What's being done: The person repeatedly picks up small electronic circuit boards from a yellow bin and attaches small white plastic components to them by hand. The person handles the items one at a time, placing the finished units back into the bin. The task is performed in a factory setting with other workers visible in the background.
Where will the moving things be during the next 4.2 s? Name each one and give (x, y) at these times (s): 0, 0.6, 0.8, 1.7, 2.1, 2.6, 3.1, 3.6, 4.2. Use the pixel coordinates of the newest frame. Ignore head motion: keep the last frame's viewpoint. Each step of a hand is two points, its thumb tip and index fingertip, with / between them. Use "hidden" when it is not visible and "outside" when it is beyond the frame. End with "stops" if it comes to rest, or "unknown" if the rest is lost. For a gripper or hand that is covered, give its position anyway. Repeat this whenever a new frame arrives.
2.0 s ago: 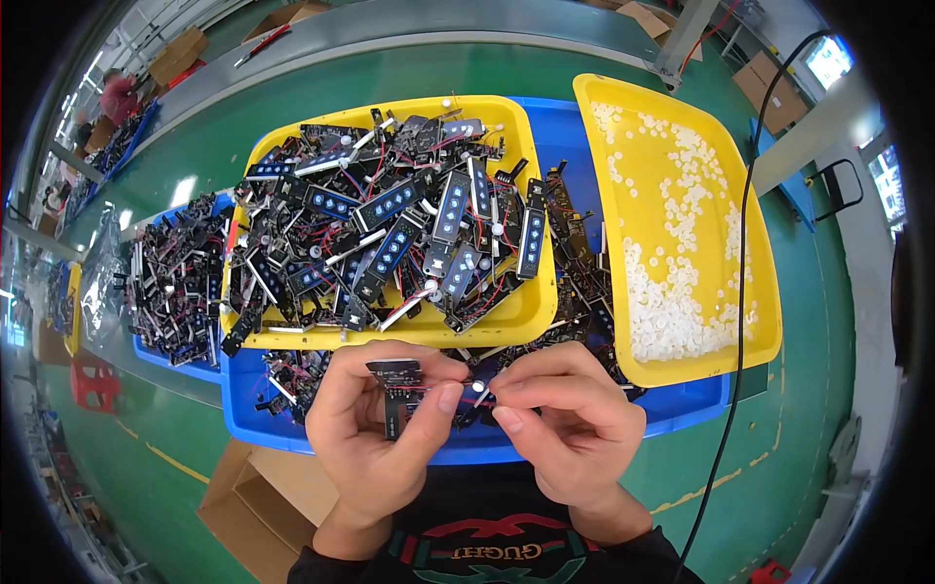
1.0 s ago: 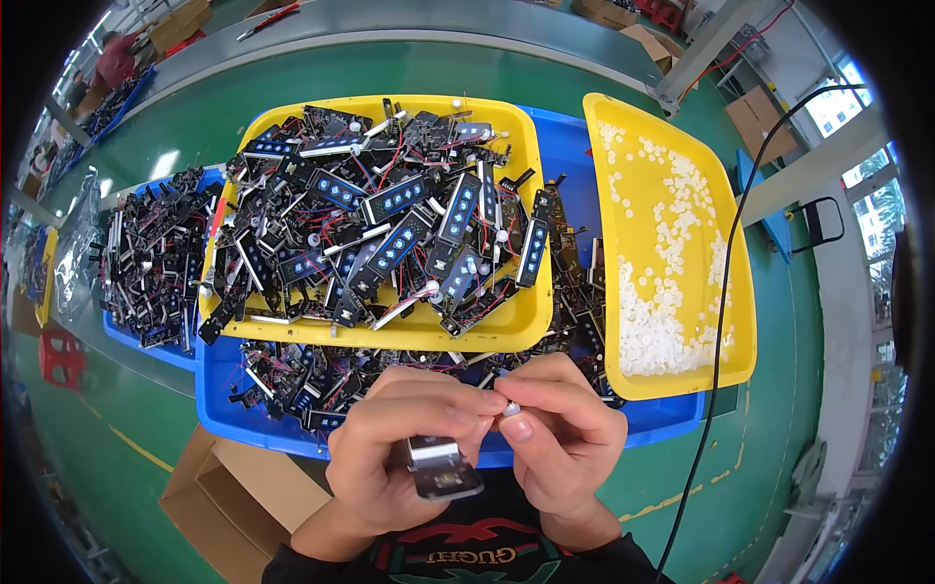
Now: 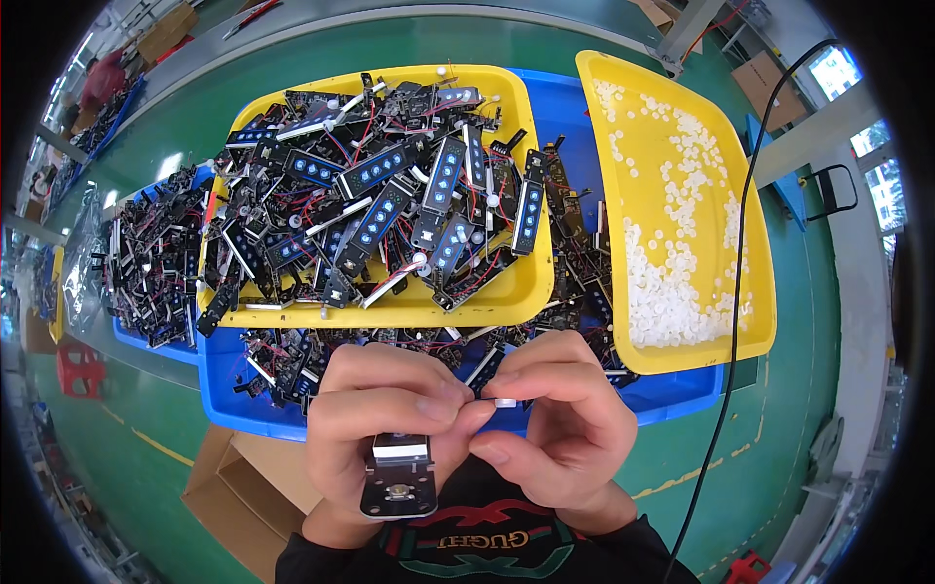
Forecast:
black circuit board with display and wires: (399, 473) (370, 519) (365, 511) (388, 522) (308, 512) (162, 222) hidden hidden hidden
small white plastic cap: (505, 403) (479, 406) (469, 423) (455, 410) (420, 407) hidden hidden hidden hidden
left hand: (491, 406)/(427, 400) (480, 422)/(393, 457) (478, 426)/(382, 486) (462, 414)/(410, 495) (405, 409)/(307, 447) (138, 248)/(152, 231) (185, 182)/(200, 210) (363, 364)/(371, 345) (400, 405)/(434, 376)
right hand: (463, 444)/(491, 378) (475, 455)/(496, 432) (464, 460)/(483, 435) (453, 446)/(481, 436) (500, 439)/(524, 429) (686, 308)/(701, 279) (676, 309)/(696, 275) (680, 311)/(692, 299) (690, 307)/(707, 298)

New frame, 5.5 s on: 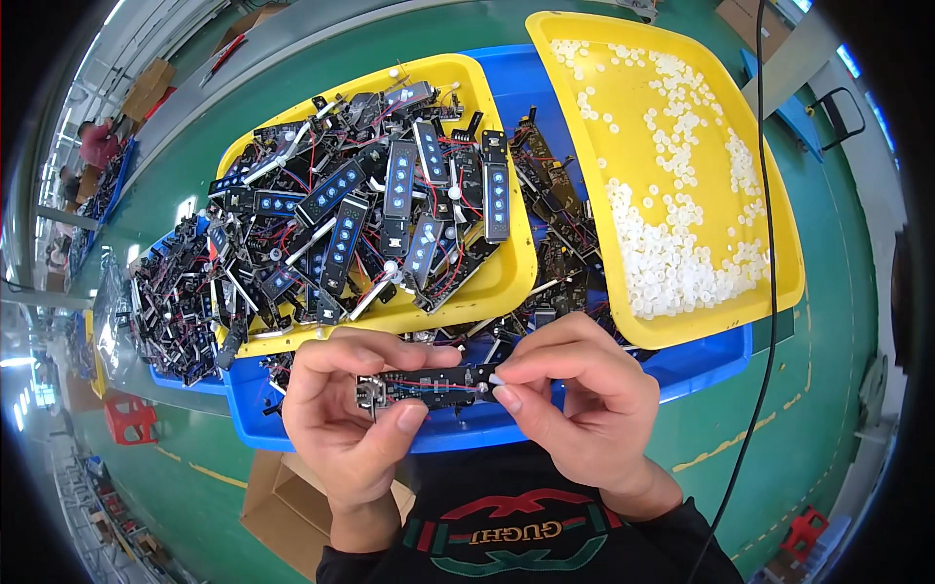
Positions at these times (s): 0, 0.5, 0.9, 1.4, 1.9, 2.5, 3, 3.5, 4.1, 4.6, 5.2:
black circuit board with display and wires: (427, 388) (433, 396) (440, 401) (430, 406) (181, 162) hidden hidden hidden hidden hidden hidden
black circuit board with display and wires: hidden hidden hidden hidden hidden hidden hidden (491, 391) (405, 406) (421, 390) (408, 370)
small white plastic cap: (495, 380) (483, 386) (490, 393) (480, 393) hidden hidden hidden hidden hidden hidden hidden
left hand: (423, 409)/(368, 347) (474, 405)/(421, 374) (475, 403)/(465, 382) (464, 401)/(449, 383) (196, 149)/(194, 146) (456, 369)/(480, 340) (530, 380)/(520, 363) (520, 415)/(513, 379) (380, 393)/(421, 388) (371, 385)/(443, 366) (419, 414)/(442, 329)
right hand: (498, 392)/(499, 368) (489, 398)/(494, 377) (493, 403)/(494, 383) (495, 421)/(503, 387) (693, 262)/(708, 233) (690, 274)/(698, 258) (708, 285)/(706, 261) (732, 256)/(725, 232) (559, 385)/(539, 368) (492, 394)/(483, 361) (503, 390)/(502, 365)

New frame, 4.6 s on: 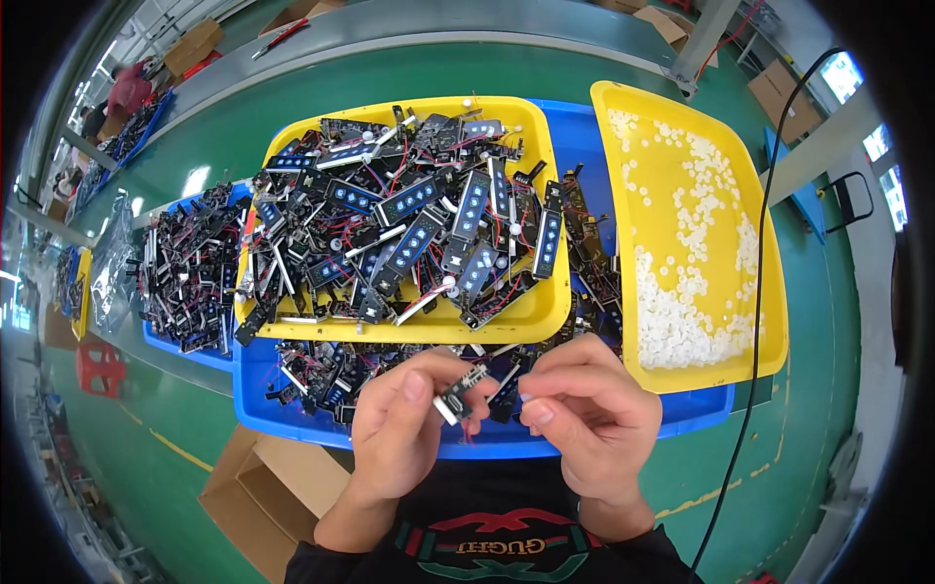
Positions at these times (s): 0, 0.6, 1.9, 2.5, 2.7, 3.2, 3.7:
black circuit board with display and wires: (459, 396) (459, 372) (374, 376) (364, 369) (367, 378) (381, 390) (394, 377)
small white plastic cap: (526, 397) (525, 396) (452, 403) (472, 403) (476, 409) (473, 415) (469, 411)
left hand: (417, 384)/(478, 378) (456, 417)/(483, 345) (428, 396)/(379, 367) (421, 414)/(369, 359) (434, 429)/(377, 372) (462, 425)/(406, 386) (460, 423)/(425, 374)
right hand: (521, 408)/(521, 377) (525, 407)/(530, 385) (456, 414)/(456, 392) (472, 410)/(481, 390) (476, 415)/(485, 395) (479, 417)/(502, 391) (476, 415)/(502, 387)

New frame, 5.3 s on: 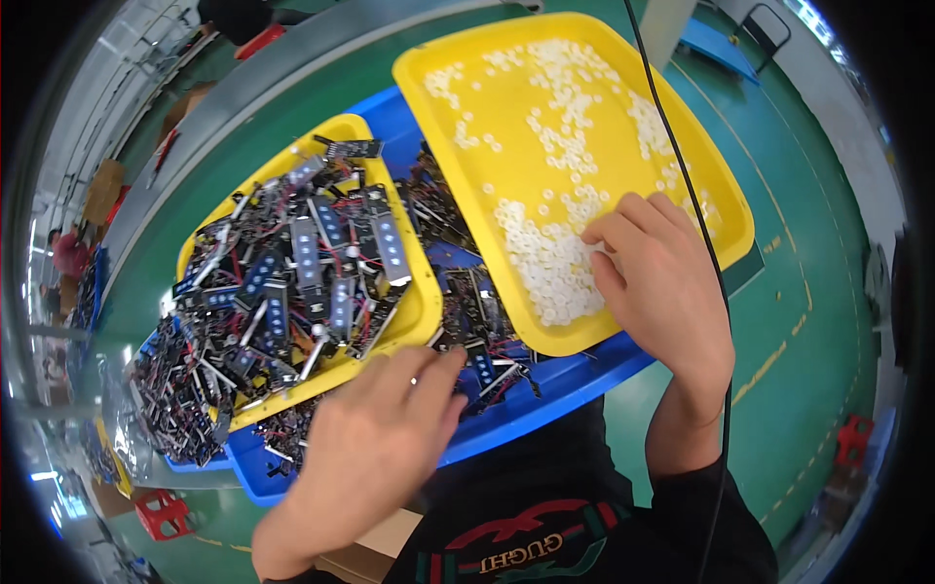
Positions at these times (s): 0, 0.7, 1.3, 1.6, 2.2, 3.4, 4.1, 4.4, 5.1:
black circuit board with display and wires: hidden (498, 383) (546, 358) (522, 359) (394, 375) (432, 459) (227, 244) (272, 252) (272, 252)
small white plastic cap: hidden hidden hidden (575, 234) (573, 237) (480, 398) hidden hidden hidden
left hand: (441, 389)/(449, 349) (452, 399)/(453, 371) (533, 381)/(550, 367) (512, 390)/(525, 377) (435, 401)/(422, 369) (471, 417)/(452, 396) (237, 307)/(207, 269) (397, 401)/(416, 361) (419, 420)/(419, 390)
right hand: (604, 256)/(607, 246) (594, 266)/(592, 248) (581, 278)/(583, 260) (586, 241)/(591, 227) (587, 242)/(589, 230) (474, 400)/(462, 379) (582, 249)/(586, 215) (579, 256)/(578, 231) (589, 257)/(586, 246)

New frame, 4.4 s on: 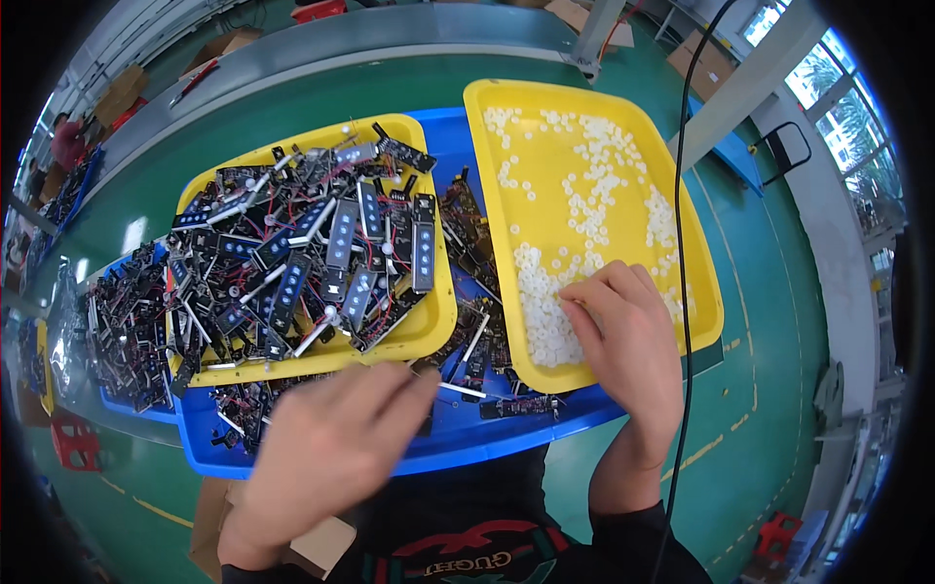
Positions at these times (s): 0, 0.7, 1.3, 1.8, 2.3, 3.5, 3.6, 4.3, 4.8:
black circuit board with display and wires: hidden (429, 406) (404, 368) (357, 363) (370, 387) (356, 395) (359, 397) (210, 336) (221, 174)
small white plastic cap: hidden hidden (544, 374) (455, 407) (437, 403) (423, 409) (424, 410) hidden hidden
left hand: (386, 402)/(418, 368) (397, 426)/(412, 397) (333, 392)/(355, 342) (380, 422)/(391, 357) (416, 445)/(413, 402) (412, 414)/(394, 390) (415, 413)/(396, 388) (198, 361)/(189, 329) (222, 182)/(220, 173)
right hand: (575, 313)/(580, 292) (583, 316)/(583, 306) (542, 377)/(555, 360) (458, 415)/(453, 390) (440, 416)/(437, 387) (428, 421)/(440, 384) (429, 422)/(443, 392) (587, 329)/(600, 296) (596, 326)/(599, 308)

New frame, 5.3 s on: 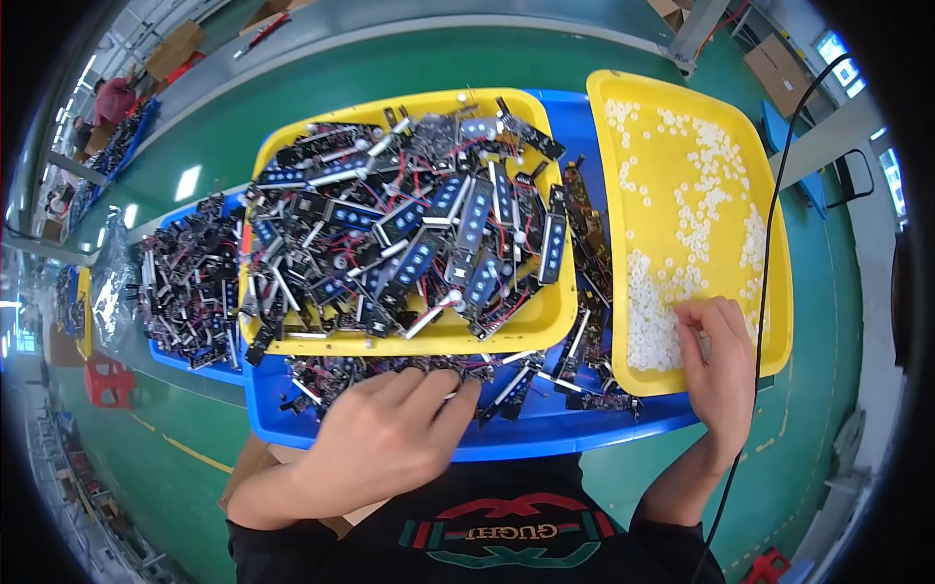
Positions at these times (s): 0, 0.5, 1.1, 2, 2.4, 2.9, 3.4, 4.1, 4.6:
black circuit board with display and wires: hidden hidden (534, 397) (451, 374) (447, 387) (456, 381) (472, 393) (491, 415) (304, 182)
small white plastic cap: hidden hidden hidden (540, 404) (534, 415) (536, 422) (547, 417) hidden hidden
left hand: (446, 409)/(469, 381) (528, 392)/(522, 351) (515, 414)/(515, 396) (491, 402)/(468, 347) (512, 410)/(485, 390) (514, 412)/(472, 377) (524, 421)/(484, 389) (487, 444)/(479, 395) (302, 221)/(281, 167)
right hand: (688, 330)/(689, 313) (737, 328)/(743, 308) (633, 378)/(636, 350) (538, 411)/(543, 391) (536, 420)/(541, 401) (531, 431)/(537, 416) (539, 422)/(553, 406) (573, 449)/(603, 435) (671, 337)/(686, 310)

